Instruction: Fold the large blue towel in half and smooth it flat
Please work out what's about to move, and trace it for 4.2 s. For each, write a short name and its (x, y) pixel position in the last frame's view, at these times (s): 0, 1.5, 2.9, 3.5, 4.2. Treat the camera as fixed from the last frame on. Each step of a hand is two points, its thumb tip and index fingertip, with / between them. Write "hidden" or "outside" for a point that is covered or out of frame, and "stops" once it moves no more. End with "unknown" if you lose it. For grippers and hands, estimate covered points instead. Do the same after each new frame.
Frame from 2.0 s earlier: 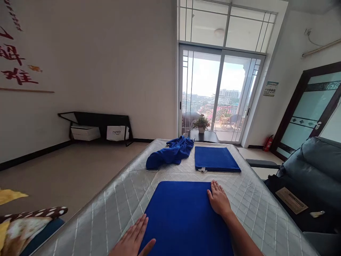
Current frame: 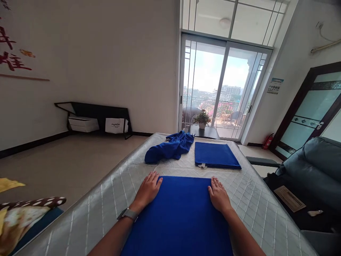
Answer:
large blue towel: (180, 216) (183, 212) (188, 206) (197, 222) (187, 205)
left hand: (161, 180)/(160, 175) (162, 177)/(160, 174) (152, 167)/(150, 159) (129, 160)/(130, 151) (164, 173)/(166, 171)
right hand: (209, 187)/(212, 179) (217, 177)/(221, 172) (248, 171)/(249, 166) (287, 176)/(292, 171) (218, 175)/(216, 173)

